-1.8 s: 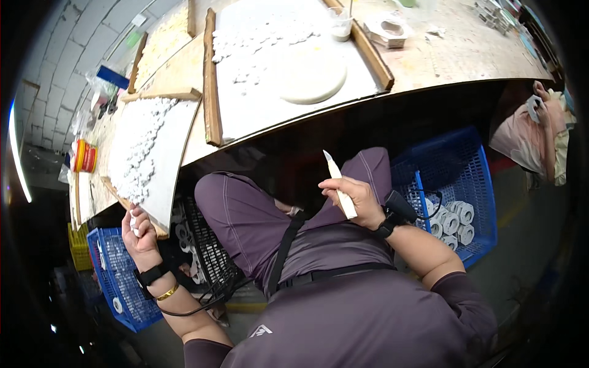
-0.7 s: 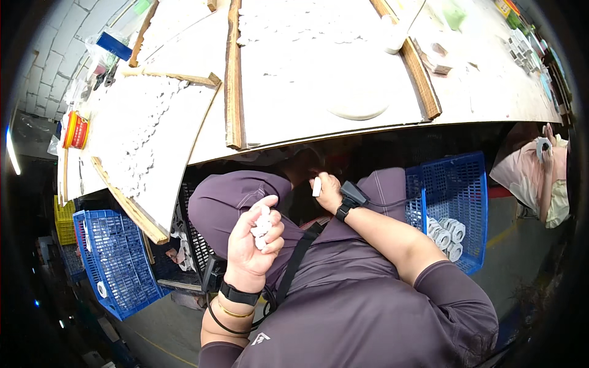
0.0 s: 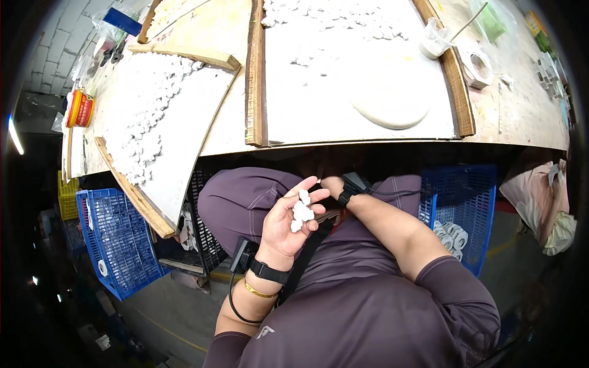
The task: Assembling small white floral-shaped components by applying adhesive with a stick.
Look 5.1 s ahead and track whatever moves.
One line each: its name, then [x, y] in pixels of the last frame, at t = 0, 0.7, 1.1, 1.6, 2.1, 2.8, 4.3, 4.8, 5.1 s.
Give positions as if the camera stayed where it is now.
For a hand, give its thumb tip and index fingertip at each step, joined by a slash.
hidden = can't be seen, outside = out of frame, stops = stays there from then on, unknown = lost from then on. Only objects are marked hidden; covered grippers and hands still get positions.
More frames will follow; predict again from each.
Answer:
craft knife with cream wrapped handle: hidden hidden [317, 180] [386, 201] [433, 146] [444, 139] [416, 198] [416, 213] [416, 210]
handful of small white floral pieces: [301, 213] [304, 216] [310, 214] [326, 200] [346, 174] [351, 161] [354, 178] [354, 196] [358, 192]
left hand: [294, 196]/[313, 178] [304, 198]/[313, 184] [311, 201]/[318, 187] [321, 203]/[334, 187] [343, 178]/[351, 163] [351, 166]/[357, 152] [350, 183]/[357, 170] [350, 201]/[359, 187] [355, 196]/[362, 184]
right hand: [315, 177]/[319, 179] [309, 175]/[311, 172] [311, 181]/[315, 183] [376, 205]/[371, 183] [417, 138]/[421, 123] [445, 137]/[431, 128] [411, 206]/[403, 188] [408, 222]/[402, 203] [408, 219]/[401, 200]

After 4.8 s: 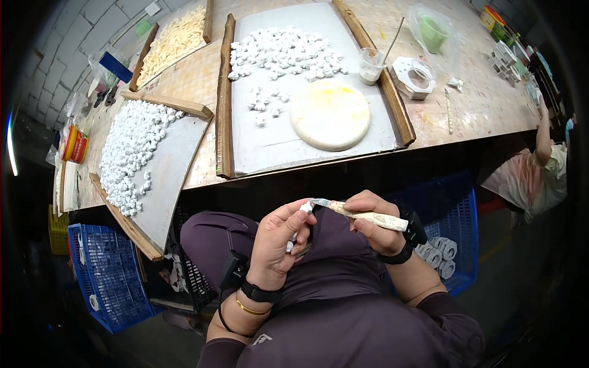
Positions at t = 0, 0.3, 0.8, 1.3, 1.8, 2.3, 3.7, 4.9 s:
craft knife with cream wrapped handle: [363, 215] [363, 213] [364, 206] [371, 208] [378, 203] [381, 206] [396, 176] [381, 151]
handful of small white floral pieces: [306, 209] [309, 206] [313, 198] [313, 193] [309, 182] [260, 107] [293, 152] [299, 156]
left hand: [301, 213]/[310, 202] [305, 209]/[313, 199] [310, 200]/[317, 193] [310, 195]/[318, 187] [309, 187]/[313, 175] [270, 111]/[267, 100] [288, 153]/[295, 140] [296, 155]/[304, 147]
right hand: [358, 225]/[347, 208] [357, 222]/[347, 207] [356, 214]/[349, 198] [366, 218]/[360, 199] [374, 214]/[368, 197] [376, 215]/[370, 198] [389, 176]/[382, 164] [373, 146]/[362, 142]

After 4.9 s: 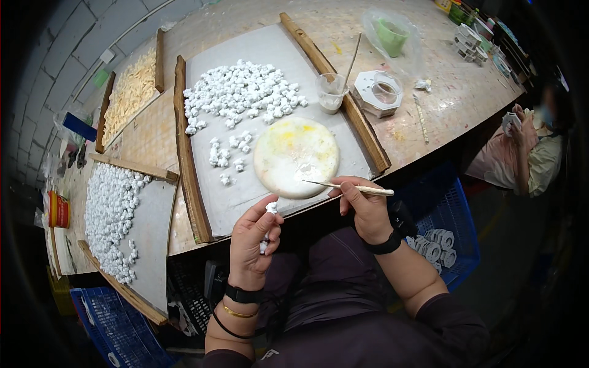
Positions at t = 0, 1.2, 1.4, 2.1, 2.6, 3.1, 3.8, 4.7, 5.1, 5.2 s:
craft knife with cream wrapped handle: [354, 188] [341, 230] [341, 231] [339, 232] [344, 230] [343, 231] [340, 233] [353, 222] stops
handful of small white floral pieces: [271, 209] [281, 219] [281, 219] [281, 219] [279, 218] [281, 219] [282, 220] [291, 228] stops
left hand: [269, 211]/[275, 197] [275, 220]/[284, 211] [276, 220]/[284, 213] [276, 220]/[285, 213] [279, 221]/[283, 211] [283, 224]/[284, 210] [283, 223]/[285, 212] [297, 236]/[294, 217] stops
right hand: [345, 185]/[333, 181] [330, 238]/[324, 223] [330, 239]/[324, 224] [330, 240]/[323, 225] [335, 240]/[330, 223] unknown

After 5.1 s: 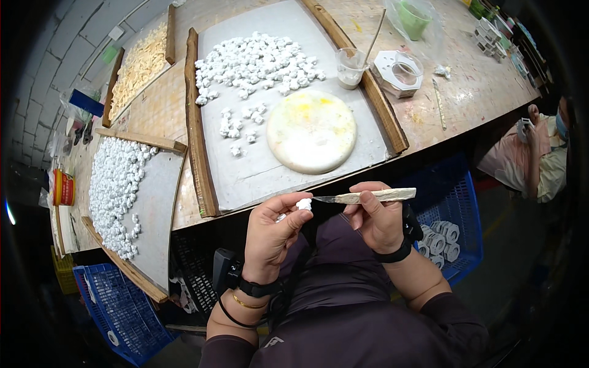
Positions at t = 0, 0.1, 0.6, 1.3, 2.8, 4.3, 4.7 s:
craft knife with cream wrapped handle: [366, 196] [370, 199] [355, 230] [369, 218] [373, 220] [360, 174] [359, 172]
handful of small white floral pieces: [304, 204] [304, 204] [302, 204] [269, 175] [265, 185] [273, 190] [275, 187]
left hand: [308, 211]/[307, 195] [307, 211]/[307, 195] [305, 207]/[306, 195] [273, 179]/[272, 166] [257, 181]/[273, 165] [263, 188]/[280, 175] [268, 188]/[281, 176]
right hand: [363, 197]/[354, 189] [363, 202]/[354, 193] [340, 232]/[336, 218] [354, 220]/[354, 206] [353, 218]/[359, 207] [343, 169]/[344, 156] [341, 169]/[340, 157]

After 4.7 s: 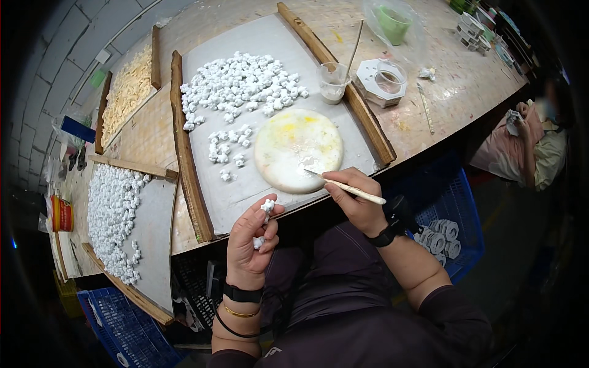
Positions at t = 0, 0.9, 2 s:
craft knife with cream wrapped handle: [348, 188] [346, 222] [344, 225]
handful of small white floral pieces: [267, 209] [284, 213] hidden
left hand: [260, 211]/[272, 197] [278, 217]/[289, 204] unknown
right hand: [330, 186]/[328, 174] [326, 229]/[319, 213] [327, 230]/[321, 215]

